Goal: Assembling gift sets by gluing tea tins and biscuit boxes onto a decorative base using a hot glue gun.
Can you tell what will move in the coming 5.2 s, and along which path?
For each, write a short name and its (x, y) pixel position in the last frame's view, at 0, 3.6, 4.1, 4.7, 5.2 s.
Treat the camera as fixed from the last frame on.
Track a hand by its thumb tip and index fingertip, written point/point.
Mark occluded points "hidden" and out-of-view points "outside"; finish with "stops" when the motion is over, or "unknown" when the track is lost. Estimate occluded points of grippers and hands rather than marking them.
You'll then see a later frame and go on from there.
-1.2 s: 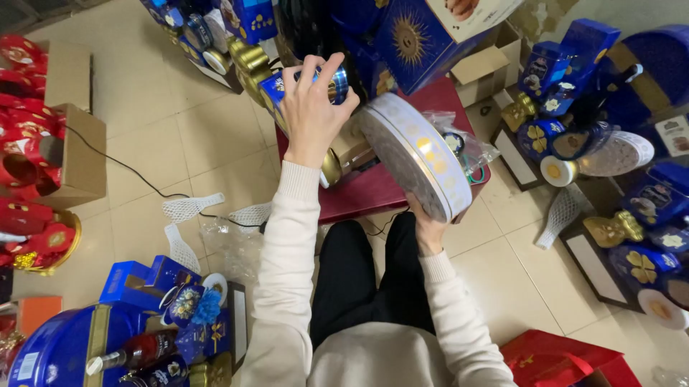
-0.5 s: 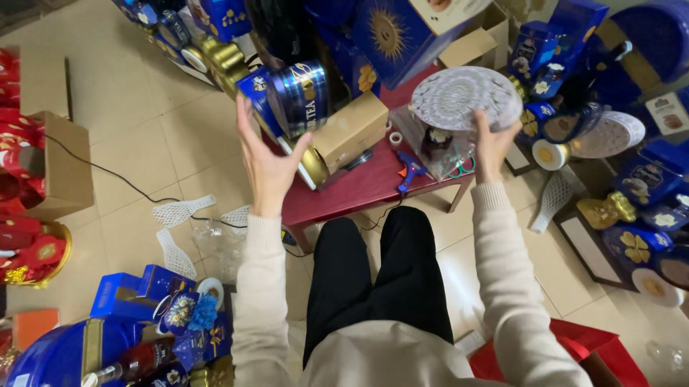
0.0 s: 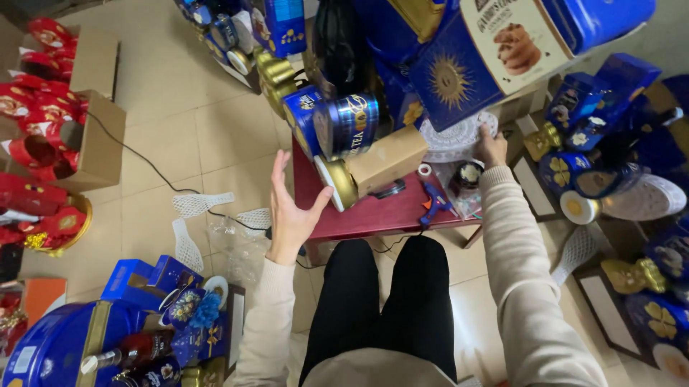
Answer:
round white patterned tin: (458, 134) hidden (473, 160) stops
blue sunburst cookie box: (487, 59) (477, 163) (514, 218) (479, 126) (455, 133)
right hand: (477, 124)/(487, 133) (489, 179)/(463, 175) (527, 238)/(503, 231) (507, 104)/(492, 115) (472, 117)/(478, 130)

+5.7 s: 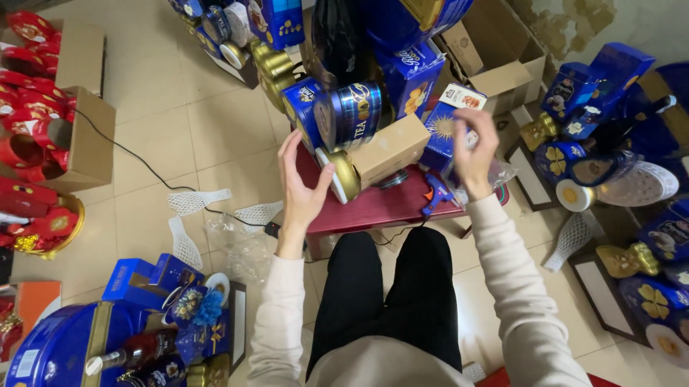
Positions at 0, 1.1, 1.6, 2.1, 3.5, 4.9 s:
small brown cardboard box: (388, 151) (380, 154) (384, 154) (387, 153) (439, 120) (398, 129)
left hand: (334, 162)/(301, 130) (373, 139)/(319, 84) (374, 136)/(320, 86) (372, 136)/(319, 85) (366, 150)/(308, 112) (390, 164)/(358, 141)
right hand: (454, 121)/(453, 111) (357, 181)/(371, 139) (355, 177)/(370, 139) (357, 179)/(368, 139) (465, 131)/(464, 113) (402, 146)/(408, 144)

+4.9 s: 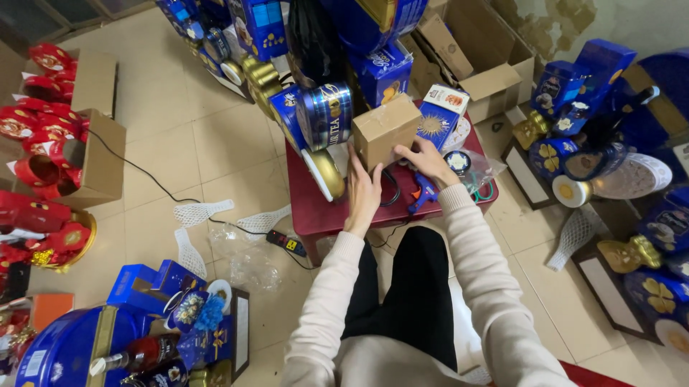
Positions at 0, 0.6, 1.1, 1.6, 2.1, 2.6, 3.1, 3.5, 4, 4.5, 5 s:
small brown cardboard box: (385, 131) (354, 148) (368, 171) (368, 199) stops
blue hot glue gun: (423, 192) (423, 192) (423, 192) (424, 187) (390, 166) (342, 172) (320, 173) (329, 173) (337, 179) (352, 189) (355, 200)
left hand: (381, 166)/(349, 145) (350, 179)/(325, 160) (359, 191)/(334, 153) (354, 217)/(355, 208) (351, 218)/(356, 216) stops
right hand: (393, 149)/(399, 147) (360, 167)/(378, 157) (408, 184)/(416, 183) (422, 205)/(428, 209) (433, 176)/(430, 177) (387, 176)/(411, 189) (382, 175)/(407, 196) (387, 180)/(410, 197) (392, 189)/(414, 205) (398, 198)/(419, 209) (405, 205)/(423, 220)

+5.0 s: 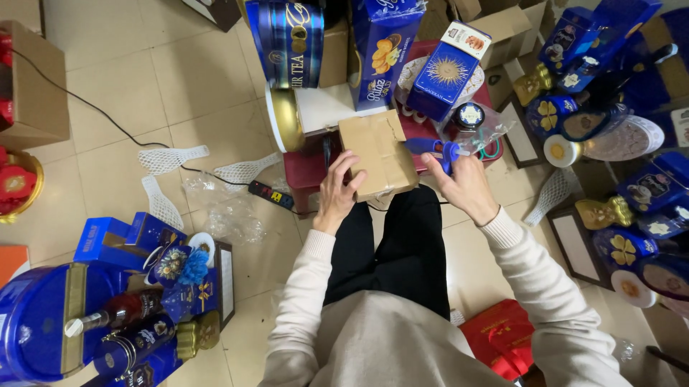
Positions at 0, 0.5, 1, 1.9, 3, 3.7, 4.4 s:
small brown cardboard box: (378, 154) (378, 154) (377, 153) (375, 154) (351, 186) stops
blue hot glue gun: (436, 149) (441, 163) (447, 181) (464, 194) (400, 116) (411, 117) (423, 116)
left hand: (363, 172)/(368, 169) (364, 172)/(368, 170) (364, 174)/(368, 171) (362, 175)/(366, 173) (341, 207)/(319, 199) stops
right hand: (428, 157)/(445, 174) (433, 167)/(445, 187) (440, 189)/(453, 209) (456, 196)/(456, 221) (393, 113)/(402, 141) (406, 114)/(409, 142) (421, 109)/(423, 139)

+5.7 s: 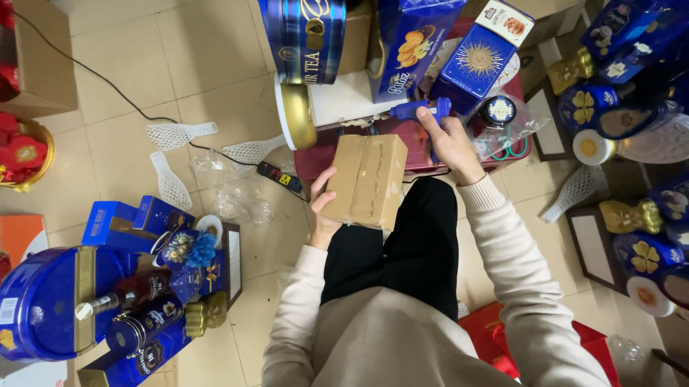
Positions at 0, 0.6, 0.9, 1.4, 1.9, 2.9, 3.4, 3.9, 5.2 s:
small brown cardboard box: (366, 180) (366, 178) (365, 178) (378, 150) (380, 92) (384, 77) stops
blue hot glue gun: (423, 112) (430, 110) (454, 104) (456, 132) (430, 120) (439, 113) stops
left hand: (356, 206)/(332, 193) (359, 198)/(333, 192) (360, 194)/(333, 189) (373, 171)/(356, 151) (377, 121)/(343, 69) (383, 108)/(347, 62) (395, 92)/(370, 46) (370, 69)/(369, 36) (383, 85)/(362, 39)
right hand: (419, 110)/(421, 144) (426, 112)/(429, 148) (463, 100)/(442, 129) (470, 123)/(446, 139) (429, 129)/(432, 129) (410, 88)/(433, 24) (409, 80)/(430, 36) (411, 83)/(431, 41) (407, 88)/(429, 46)

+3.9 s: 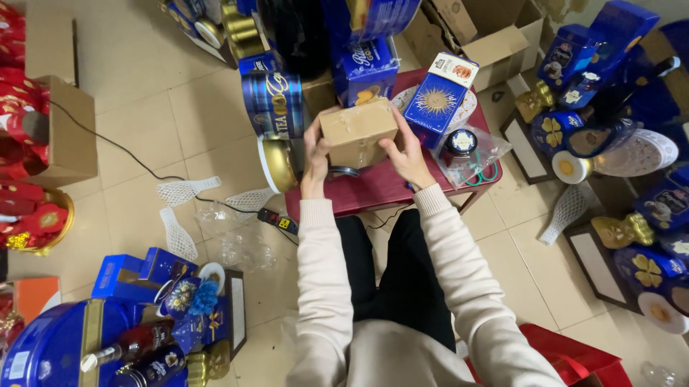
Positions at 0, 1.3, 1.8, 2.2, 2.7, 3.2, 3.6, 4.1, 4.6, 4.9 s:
small brown cardboard box: (358, 133) (358, 135) (363, 129) (364, 137) (363, 133) (363, 133) (363, 133) (393, 112) (374, 91) (374, 92)
blue and gold gift set with tea tin and bottle: (311, 77) (311, 77) (311, 77) (311, 77) (311, 77) (311, 56) (318, 42) (322, 38) (276, 59) (276, 69)
left hand: (337, 136)/(338, 108) (349, 148)/(332, 111) (372, 161)/(341, 124) (376, 176)/(324, 132) (219, 148)/(222, 146) (233, 73)/(257, 74) (228, 39)/(257, 42) (218, 59)/(239, 68) (196, 139)/(205, 143) (199, 154)/(207, 155)
right hand: (378, 141)/(391, 106) (377, 145)/(390, 110) (376, 157)/(391, 119) (380, 162)/(395, 124) (390, 167)/(387, 163) (381, 152)/(377, 155) (388, 153)/(377, 154) (410, 140)/(388, 146) (407, 121)/(373, 130) (405, 126)/(374, 133)

